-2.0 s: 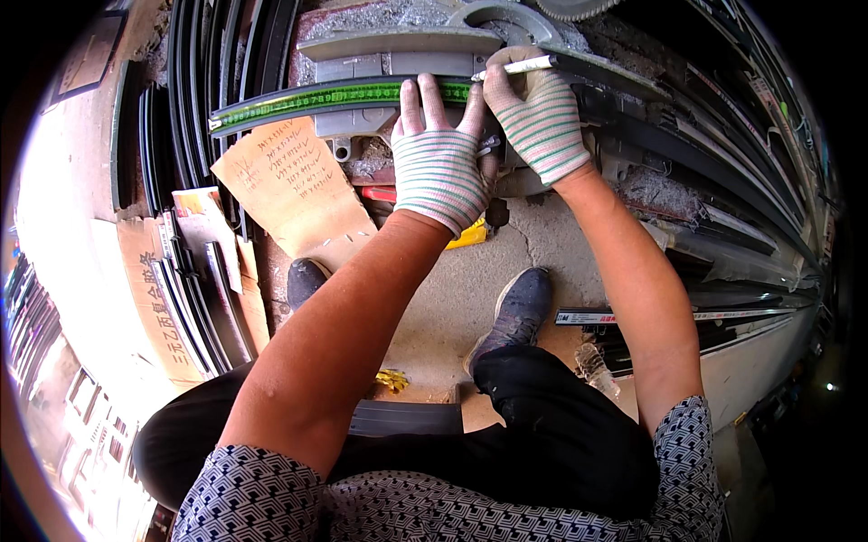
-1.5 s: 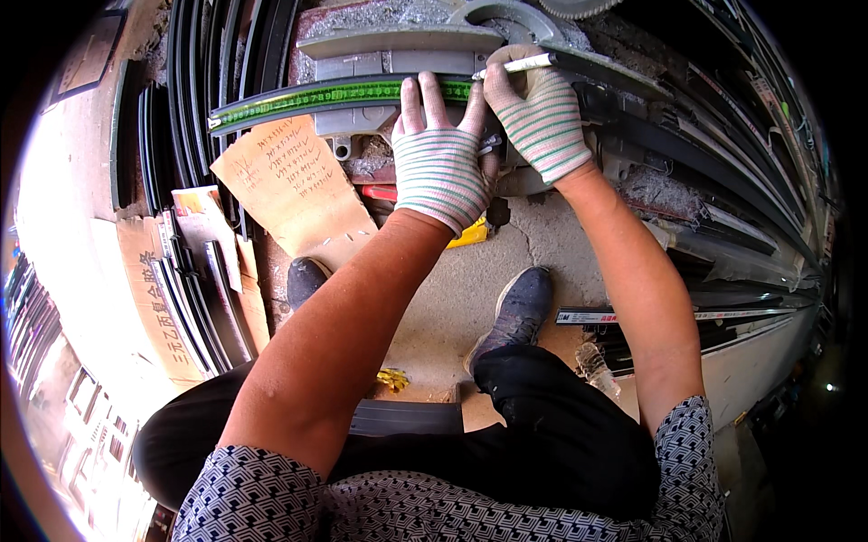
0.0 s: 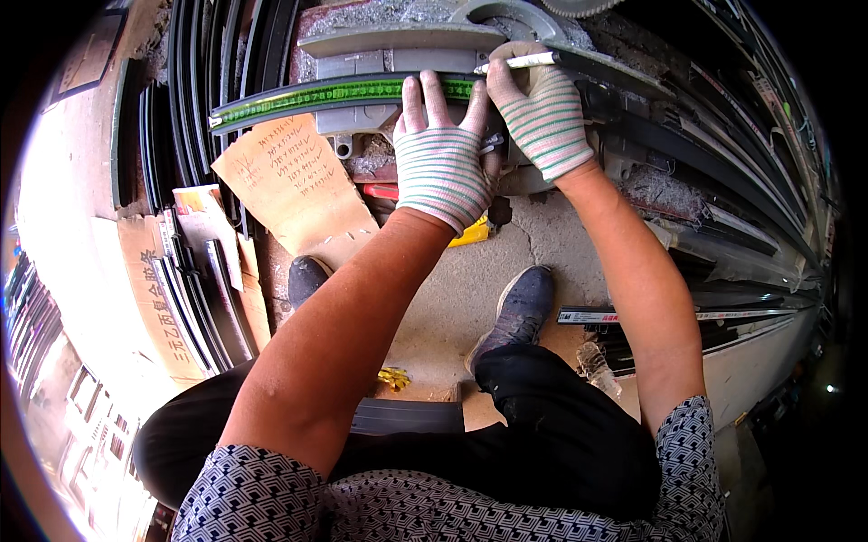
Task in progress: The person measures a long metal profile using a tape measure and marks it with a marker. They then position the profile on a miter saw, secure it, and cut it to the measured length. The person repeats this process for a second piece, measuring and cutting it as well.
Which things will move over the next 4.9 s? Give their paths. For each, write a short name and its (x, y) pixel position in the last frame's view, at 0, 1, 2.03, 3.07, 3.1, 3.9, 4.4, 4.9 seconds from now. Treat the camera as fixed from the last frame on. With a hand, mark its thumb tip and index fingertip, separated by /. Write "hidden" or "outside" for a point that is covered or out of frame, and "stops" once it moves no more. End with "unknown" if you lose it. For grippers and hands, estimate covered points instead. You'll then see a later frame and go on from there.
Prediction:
tape measure with green blade: (380, 89) (392, 87) (453, 89) (465, 115) (461, 123) (422, 259) (421, 245) (421, 245)
white marker pen: (521, 62) (558, 126) (581, 215) (566, 216) stops
long dark metal profile: (604, 106) (604, 106) (604, 106) (604, 106) (604, 106) (553, 103) (563, 106) (568, 106)
left hand: (492, 147)/(485, 79) (487, 146)/(482, 82) (489, 145)/(481, 82) (466, 144)/(456, 93) (455, 141)/(447, 92) (271, 115)/(272, 81) (271, 116)/(268, 99) (272, 113)/(268, 100)
right hand: (489, 65)/(492, 61) (529, 127)/(528, 125) (572, 204)/(567, 214) (565, 148)/(578, 111) (562, 158)/(576, 119) (530, 256)/(536, 229) (679, 149)/(666, 161) (685, 149)/(677, 165)

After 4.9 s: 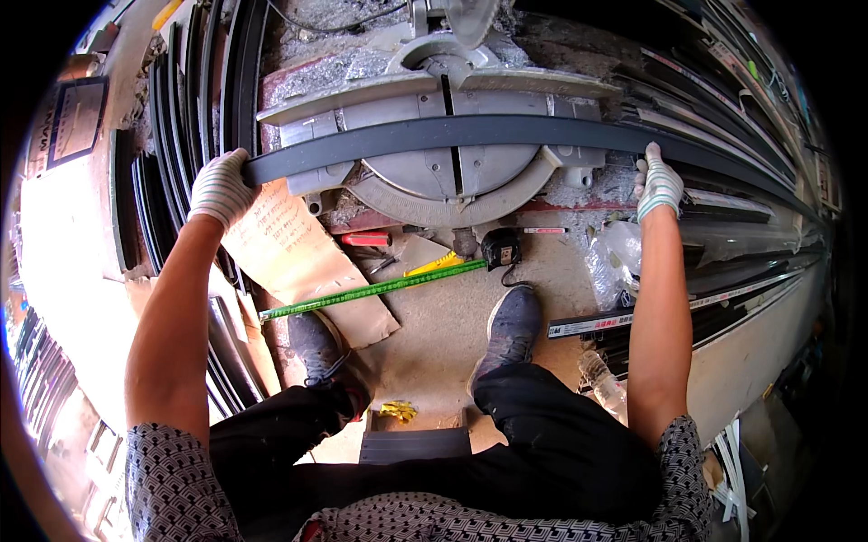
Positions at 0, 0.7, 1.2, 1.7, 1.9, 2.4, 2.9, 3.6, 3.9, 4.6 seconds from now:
long dark metal profile: (509, 129) (533, 127) (535, 126) (516, 123) (515, 123) (503, 115) (503, 107) stops
left hand: (250, 178)/(245, 167) (243, 175)/(239, 170) (244, 172)/(240, 167) (243, 171)/(240, 165) (246, 171)/(241, 164) (251, 159)/(246, 155) (276, 150)/(271, 140) stops
right hand: (648, 138)/(643, 156) (653, 149)/(647, 163) (644, 152)/(638, 167) (663, 161)/(660, 176) (654, 148)/(653, 163) (638, 125)/(628, 135) (646, 119)/(640, 128) (582, 127)/(610, 72) (572, 125)/(585, 66) (571, 125)/(585, 71)

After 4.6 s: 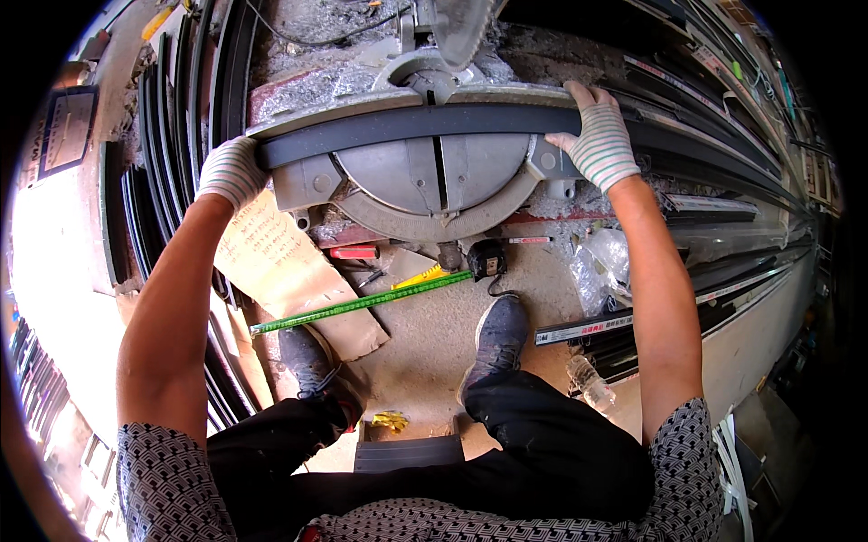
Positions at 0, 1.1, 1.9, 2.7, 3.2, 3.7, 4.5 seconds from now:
long dark metal profile: (491, 118) (487, 117) (482, 118) (491, 114) (498, 115) (427, 120) (417, 121)
miter saw head with teal handle: (458, 27) (458, 27) (458, 27) (458, 27) outside (546, 103) (548, 142)
right hand: (555, 136)/(569, 82) (555, 135)/(569, 81) (560, 135)/(571, 81) outside unknown

